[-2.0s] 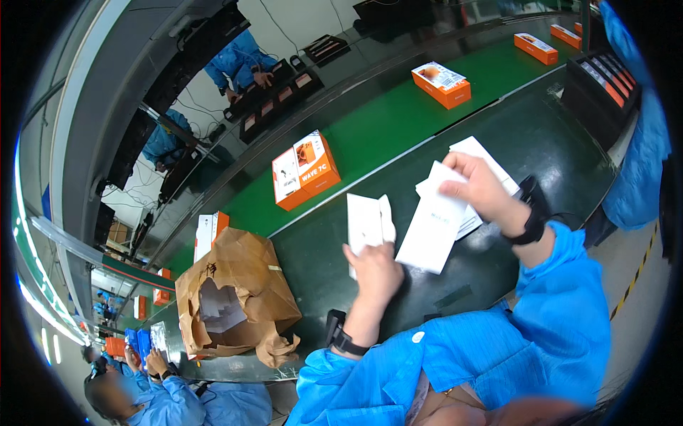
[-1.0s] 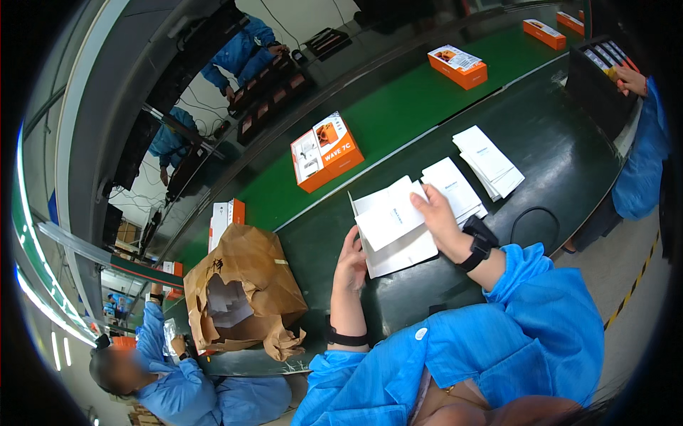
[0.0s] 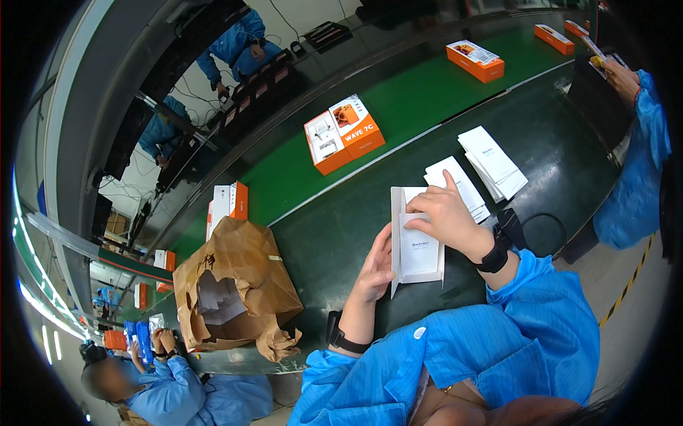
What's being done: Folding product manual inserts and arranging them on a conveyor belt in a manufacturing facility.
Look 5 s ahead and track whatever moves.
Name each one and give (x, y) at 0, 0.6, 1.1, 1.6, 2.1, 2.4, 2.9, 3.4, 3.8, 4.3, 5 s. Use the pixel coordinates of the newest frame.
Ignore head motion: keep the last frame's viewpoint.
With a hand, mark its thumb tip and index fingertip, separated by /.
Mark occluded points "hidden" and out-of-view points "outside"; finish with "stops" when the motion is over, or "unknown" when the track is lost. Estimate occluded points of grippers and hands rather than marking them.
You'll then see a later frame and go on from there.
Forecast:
white folding card sleeve: (416, 240) (383, 225) (394, 229) (390, 237) (382, 234) (370, 247) (371, 218) (388, 93) (392, 96) (398, 97) hidden
left hand: (395, 274)/(394, 220) (395, 239)/(361, 218) (387, 244)/(383, 231) (385, 250)/(389, 242) (377, 239)/(375, 233) (362, 233)/(357, 227) (357, 234)/(357, 221) (418, 247)/(411, 234) (418, 247)/(416, 238) (416, 247)/(413, 239) (398, 246)/(401, 240)
right hand: (410, 224)/(413, 212) (388, 239)/(388, 206) (392, 237)/(400, 204) (399, 244)/(387, 213) (395, 229)/(389, 206) (388, 256)/(382, 241) (425, 224)/(419, 203) (394, 108)/(394, 106) (407, 112)/(411, 108) (447, 187)/(433, 158) (435, 182)/(436, 169)

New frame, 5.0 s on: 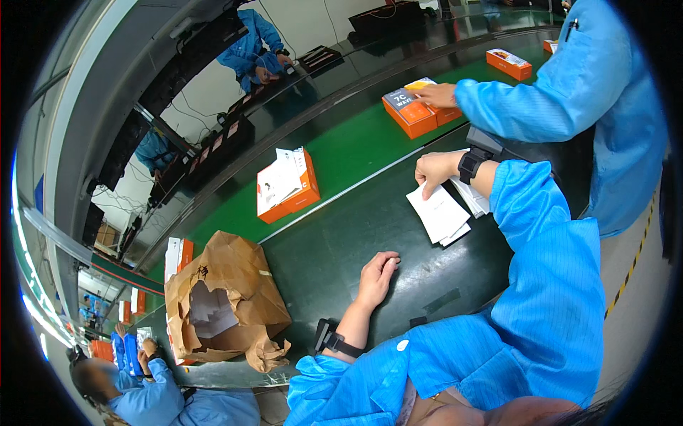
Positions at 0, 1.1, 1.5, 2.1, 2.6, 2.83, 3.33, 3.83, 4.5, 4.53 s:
white folding card sleeve: (286, 174) (303, 157) (358, 228) (383, 238) (364, 217) (377, 209) (379, 249) (346, 241) (342, 248) (342, 248)
white manual booklet: (438, 211) (438, 211) (438, 211) (440, 215) (422, 215) (369, 254) (384, 227) hidden hidden hidden
left hand: (393, 258)/(395, 253) (307, 165)/(289, 161) (369, 253)/(359, 231) (372, 246)/(368, 231) (390, 235)/(347, 215) (386, 253)/(361, 227) (357, 271)/(350, 234) (351, 263)/(340, 239) (344, 265)/(336, 250) (344, 265)/(337, 251)
right hand: (428, 196)/(428, 184) (424, 212)/(403, 192) (425, 212)/(406, 191) (436, 213)/(419, 181) (409, 210)/(412, 196) (376, 214)/(364, 216) (388, 205)/(388, 197) (376, 191)/(376, 173) (348, 260)/(348, 217) (348, 260)/(349, 218)

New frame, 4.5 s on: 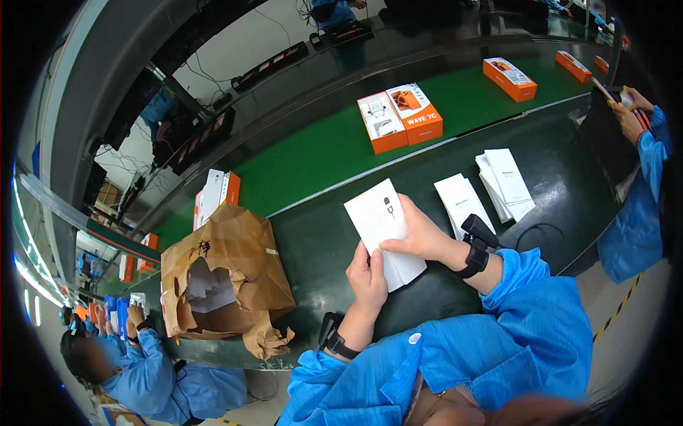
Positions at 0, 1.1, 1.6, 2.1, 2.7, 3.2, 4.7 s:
white folding card sleeve: (384, 229) (371, 234) (388, 86) (413, 94) (423, 95) hidden hidden
white folding card sleeve: (213, 193) (213, 193) (213, 193) (213, 193) (213, 193) (213, 193) (414, 236)
white manual booklet: hidden hidden hidden hidden (462, 208) (456, 202) (377, 249)
left hand: (376, 248)/(369, 230) (362, 242)/(364, 234) (410, 245)/(402, 229) (419, 255)/(416, 242) (417, 252)/(414, 241) (411, 251)/(411, 240) (399, 272)/(393, 254)
right hand: (383, 242)/(388, 193) (383, 235)/(371, 200) (423, 89)/(421, 81) (434, 105)/(432, 106) (448, 198)/(435, 164) (447, 196)/(440, 163) (401, 227)/(394, 221)

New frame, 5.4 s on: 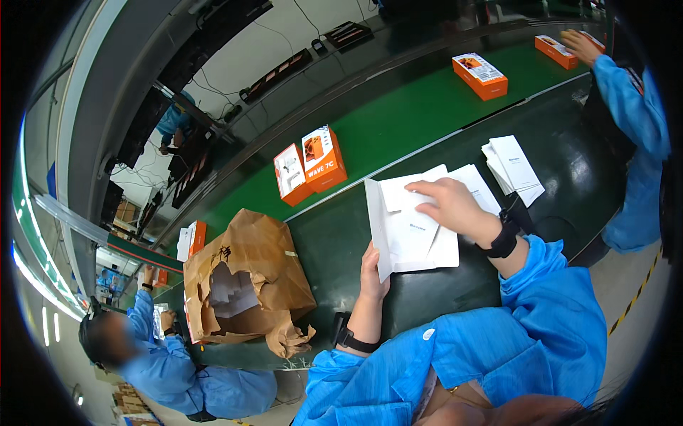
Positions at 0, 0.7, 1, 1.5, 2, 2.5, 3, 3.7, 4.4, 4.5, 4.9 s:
white folding card sleeve: (411, 226) (386, 226) (387, 226) (389, 228) (386, 227) (385, 203) (354, 121) (385, 114) stops
left hand: (374, 248)/(386, 232) (395, 243)/(372, 222) (385, 248)/(374, 231) (387, 249)/(388, 238) (385, 248)/(384, 238) (379, 234)/(383, 228) (437, 247)/(432, 238) (436, 252)/(434, 244) (427, 254)/(425, 246) stops
right hand: (423, 205)/(414, 187) (385, 230)/(386, 198) (387, 237)/(388, 203) (394, 239)/(390, 205) (390, 237)/(385, 206) (409, 221)/(408, 208) (347, 123)/(344, 121) (377, 159)/(374, 138) (455, 191)/(449, 141) (477, 180)/(467, 124) (525, 205)/(527, 146)

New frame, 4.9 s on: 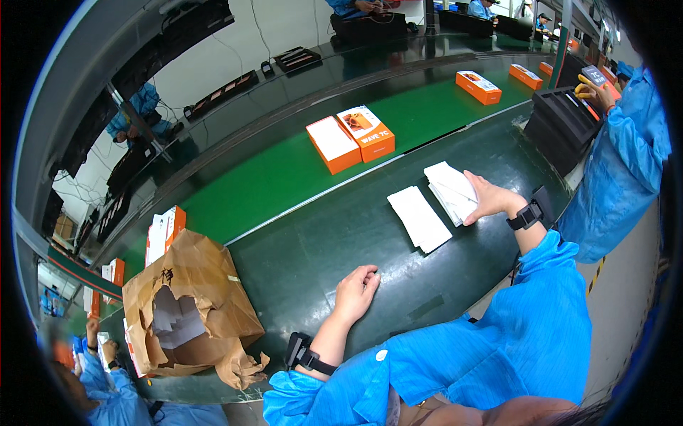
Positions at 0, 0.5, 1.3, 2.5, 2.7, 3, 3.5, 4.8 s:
white folding card sleeve: (157, 234) (157, 234) (157, 234) (157, 234) (157, 234) (157, 234) (157, 234) (309, 240)
white manual booklet: hidden hidden hidden hidden hidden (406, 171) (355, 289) (352, 255)
stack of white manual booklets: (451, 192) (451, 194) (448, 188) (415, 196) (416, 194) stops
left hand: (377, 275)/(373, 267) (400, 253)/(388, 230) (439, 181)/(435, 179) (397, 174)/(369, 168) (396, 170)/(376, 159) (381, 153)/(377, 154) (253, 169)/(220, 158) (320, 264)/(282, 246)
right hand: (469, 221)/(468, 168) (463, 172)/(466, 173) (449, 187)/(434, 181) (420, 185)/(420, 167) (420, 175)/(417, 161) (429, 167)/(437, 141) (361, 276)/(356, 270) (369, 241)/(365, 235)

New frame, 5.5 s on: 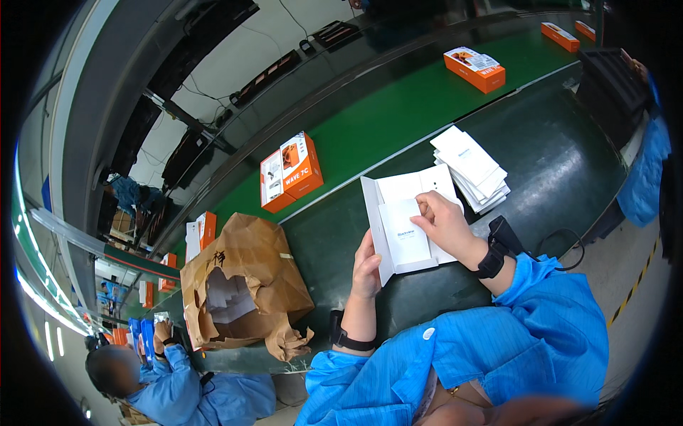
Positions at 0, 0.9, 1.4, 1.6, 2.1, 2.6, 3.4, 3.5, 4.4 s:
white folding card sleeve: (411, 222) (404, 223) (408, 227) (407, 228) (408, 231) (403, 231) (285, 136) (310, 137) (342, 129)
left hand: (378, 255)/(384, 220) (398, 241)/(396, 231) (403, 246)/(403, 243) (405, 246)/(407, 245) (402, 247)/(406, 240) (397, 238)/(398, 237) (416, 227)/(414, 217) (416, 228)/(415, 223) (418, 233)/(416, 226)
right hand: (416, 218)/(418, 196) (407, 237)/(415, 206) (408, 241)/(418, 209) (413, 241)/(419, 209) (414, 240)/(409, 206) (416, 226)/(407, 200) (329, 123)/(320, 118) (336, 123)/(333, 122) (455, 197)/(460, 158)

